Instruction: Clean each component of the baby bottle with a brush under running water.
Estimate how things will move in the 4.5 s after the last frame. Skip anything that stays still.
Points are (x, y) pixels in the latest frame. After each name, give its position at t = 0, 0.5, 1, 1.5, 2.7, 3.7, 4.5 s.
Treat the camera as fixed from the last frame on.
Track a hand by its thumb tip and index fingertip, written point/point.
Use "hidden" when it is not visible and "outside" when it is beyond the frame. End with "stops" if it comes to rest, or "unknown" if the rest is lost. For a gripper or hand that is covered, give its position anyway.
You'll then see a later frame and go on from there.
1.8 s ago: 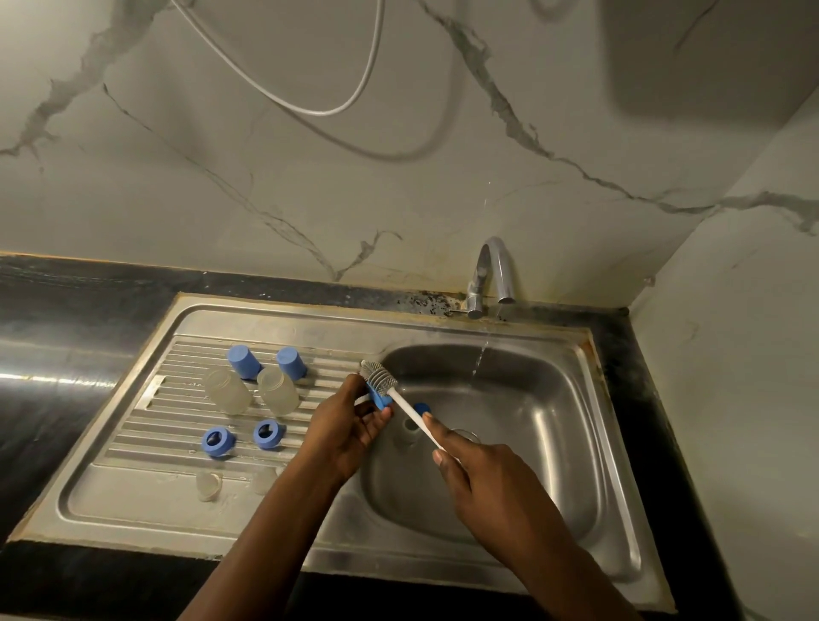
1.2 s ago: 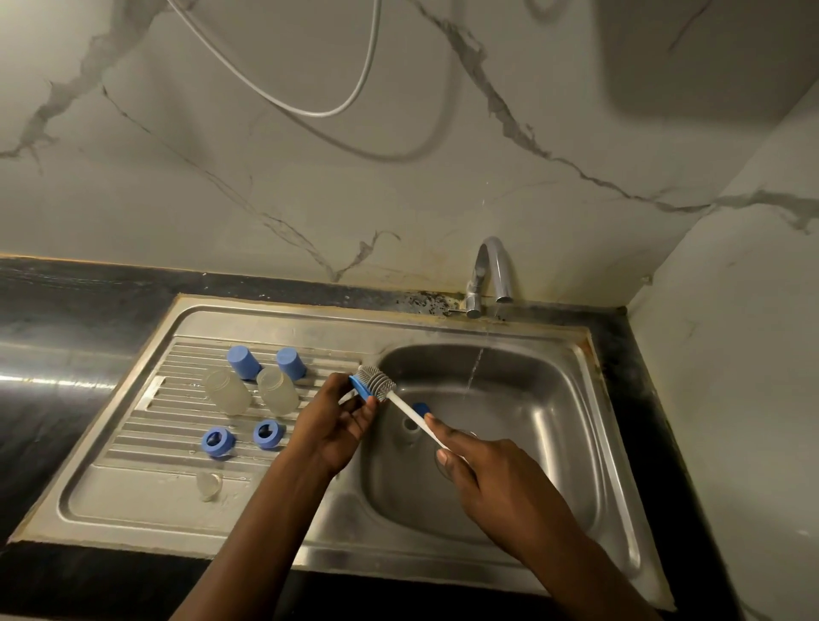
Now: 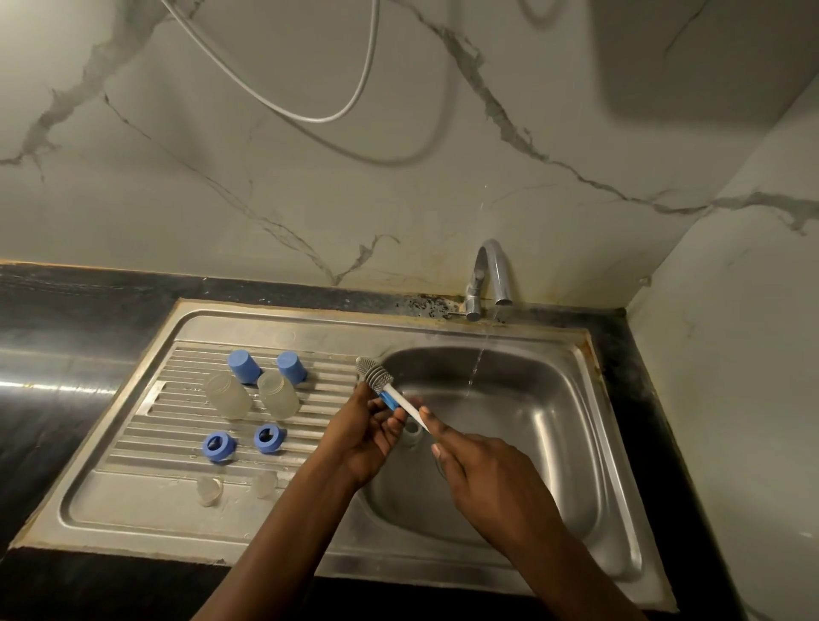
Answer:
white bottle brush with grey handle: (412, 411) (424, 425) (406, 429) (432, 416) (470, 412) (451, 425) (422, 448)
bright blue bottle screw ring: (389, 399) (365, 389) (352, 394) (374, 400) (407, 459) (402, 467) (402, 467)
clear silicone bottle nipple: hidden hidden hidden hidden (306, 496) hidden (331, 460)
left hand: (372, 375)/(404, 397) (358, 379)/(385, 385) (341, 374)/(377, 373) (364, 382)/(384, 386) (412, 465)/(404, 458) (371, 461)/(376, 447) (331, 459)/(324, 465)
right hand: (438, 442)/(423, 395) (448, 460)/(433, 415) (425, 452)/(408, 415) (445, 436)/(436, 399) (484, 438)/(476, 406) (466, 454)/(456, 421) (435, 473)/(419, 441)

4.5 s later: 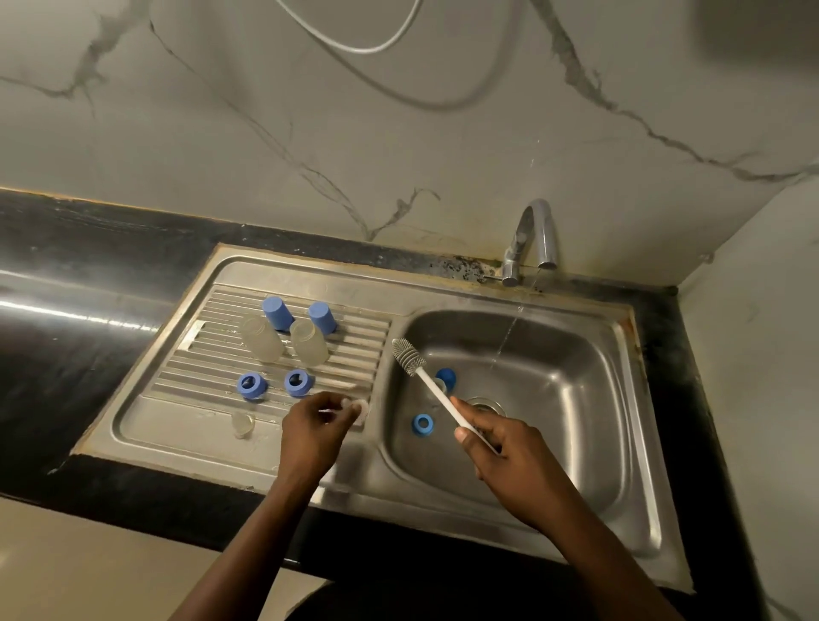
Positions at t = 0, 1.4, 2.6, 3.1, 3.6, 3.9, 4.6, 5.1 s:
white bottle brush with grey handle: (448, 405) (442, 402) (448, 386) (434, 392) (444, 385) (437, 394) (449, 400) (474, 386)
clear silicone bottle nipple: (356, 410) (396, 345) (390, 341) (385, 334) (388, 343) (381, 342) (387, 344) (370, 338)
left hand: (356, 407)/(350, 412) (390, 331)/(404, 337) (388, 321)/(399, 327) (373, 319)/(394, 323) (383, 324)/(396, 332) (374, 323)/(388, 331) (375, 319)/(400, 326) (357, 319)/(377, 320)
right hand: (459, 430)/(446, 398) (461, 429)/(437, 415) (466, 412)/(452, 378) (454, 410)/(436, 394) (466, 415)/(455, 378) (455, 411)/(437, 385) (466, 419)/(443, 407) (492, 410)/(476, 381)

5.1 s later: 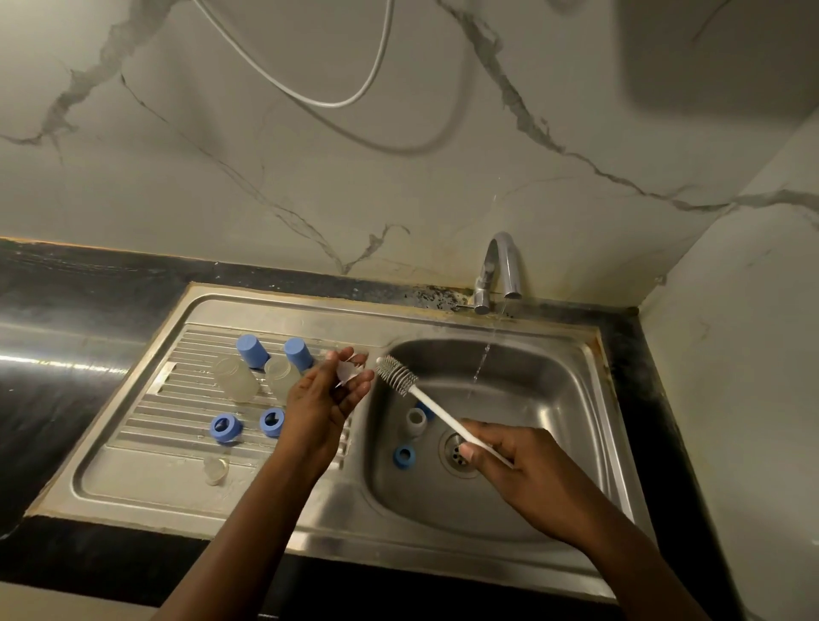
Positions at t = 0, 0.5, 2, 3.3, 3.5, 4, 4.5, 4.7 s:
white bottle brush with grey handle: (448, 419) (425, 413) (419, 415) (424, 409) (419, 414) (416, 407) (422, 401) (416, 416)
clear silicone bottle nipple: (347, 373) (374, 376) (365, 366) (382, 373) (370, 369) (369, 362) (374, 375) (372, 374)
left hand: (331, 356)/(352, 356) (370, 371)/(381, 359) (360, 364)/(362, 355) (388, 381)/(382, 373) (366, 373)/(367, 365) (362, 368)/(372, 362) (361, 382)/(373, 376) (360, 378)/(370, 372)
right hand: (467, 442)/(449, 413) (440, 434)/(425, 409) (434, 434)/(419, 426) (432, 429)/(420, 418) (429, 434)/(416, 422) (424, 425)/(410, 416) (433, 416)/(420, 409) (428, 433)/(414, 425)

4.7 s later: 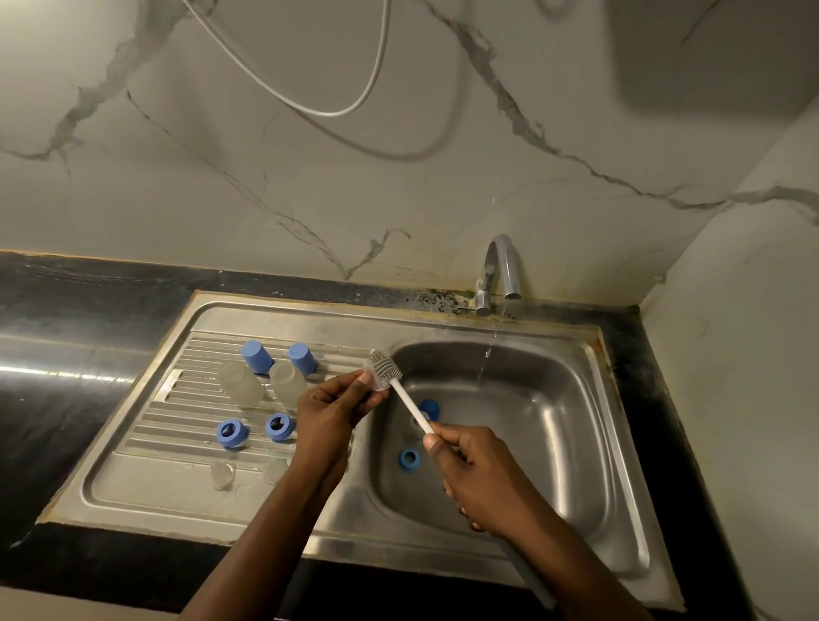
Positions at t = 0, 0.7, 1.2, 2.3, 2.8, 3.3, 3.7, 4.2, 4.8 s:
white bottle brush with grey handle: (418, 416) (460, 437) (495, 443) (498, 446) (456, 410) (404, 395) (399, 397) (404, 400) (411, 391)
clear silicone bottle nipple: (375, 375) (399, 407) (423, 451) hidden (408, 494) stops
left hand: (363, 380)/(373, 375) (395, 405)/(400, 382) (423, 455)/(421, 445) (415, 474)/(418, 467) (379, 434)/(381, 431) (304, 386)/(280, 391) (305, 394)/(269, 367) (310, 359)/(282, 340) (303, 352)/(297, 342)
right hand: (431, 433)/(417, 426) (475, 452)/(454, 441) (509, 459)/(493, 443) (512, 460)/(496, 446) (468, 420)/(449, 416) (417, 406)/(404, 401) (415, 411)/(399, 405) (421, 414)/(403, 407) (428, 406)/(410, 399)

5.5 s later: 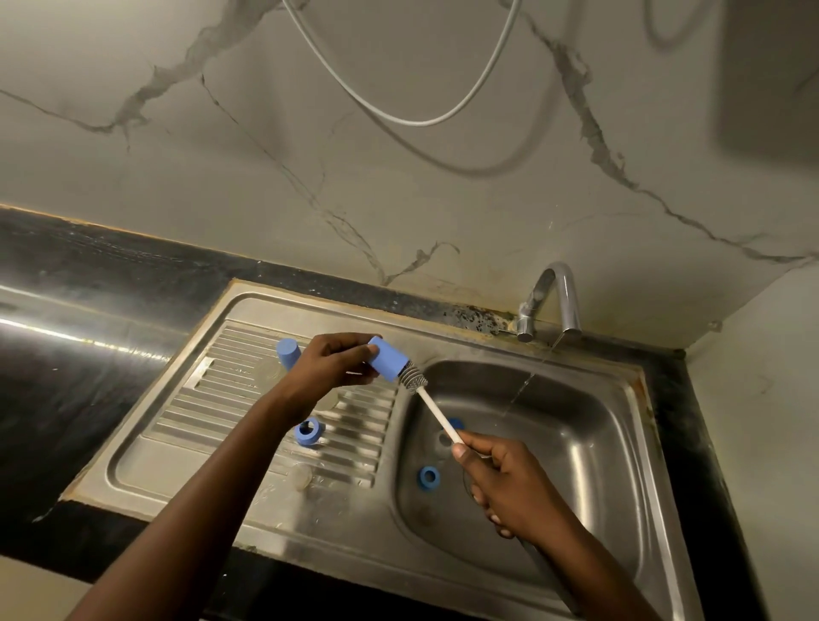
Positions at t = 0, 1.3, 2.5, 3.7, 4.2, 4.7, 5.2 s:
white bottle brush with grey handle: (445, 424) (437, 447) (431, 429) (440, 431) (441, 428) (435, 429) (445, 428)
periwinkle blue bottle cap: (388, 359) (402, 390) (397, 356) (398, 358) (396, 366) (398, 359) (406, 372)
left hand: (372, 348)/(381, 341) (396, 376)/(401, 376) (389, 340)/(402, 335) (391, 347)/(408, 342) (417, 360)/(401, 356) (394, 347)/(407, 346) (412, 358)/(404, 351)
right hand: (461, 442)/(444, 431) (446, 460)/(432, 471) (444, 441)/(413, 435) (448, 437)/(416, 438) (450, 444)/(440, 440) (446, 439)/(412, 436) (452, 444)/(440, 439)

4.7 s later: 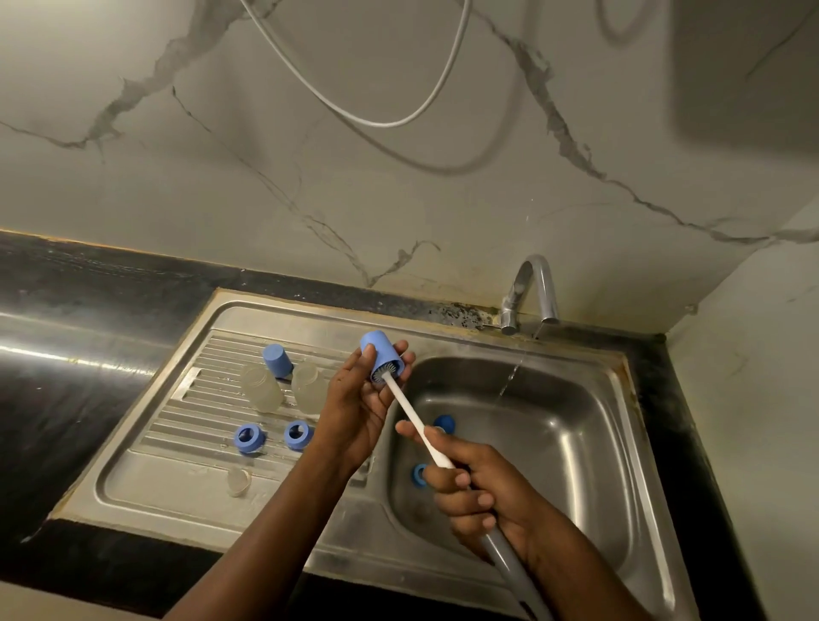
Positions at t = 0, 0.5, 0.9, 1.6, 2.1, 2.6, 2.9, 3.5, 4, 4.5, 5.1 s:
white bottle brush with grey handle: (417, 423) (429, 422) (424, 422) (425, 395) (421, 415) (420, 380) (423, 418) (421, 389) (422, 423) (415, 388) (413, 399)
periwinkle blue bottle cap: (381, 357) (391, 370) (383, 359) (384, 358) (367, 364) (385, 366) (363, 356) (377, 367) (362, 357) (377, 364) (375, 372)
left hand: (375, 346)/(391, 344) (394, 355)/(388, 350) (375, 350)/(390, 339) (373, 351)/(390, 350) (358, 359)/(375, 357) (364, 358)/(380, 360) (347, 354)/(375, 352) (363, 355)/(380, 359) (356, 352)/(375, 351) (363, 363)/(386, 360) (367, 353)/(385, 354)
right hand: (429, 431)/(395, 431) (436, 437)/(425, 434) (435, 429)/(408, 430) (435, 417)/(419, 413) (432, 434)/(420, 423) (428, 398)/(415, 397) (434, 436)/(420, 441) (430, 405)/(419, 398) (433, 443)/(420, 435) (424, 408)/(412, 405) (424, 418)/(413, 422)

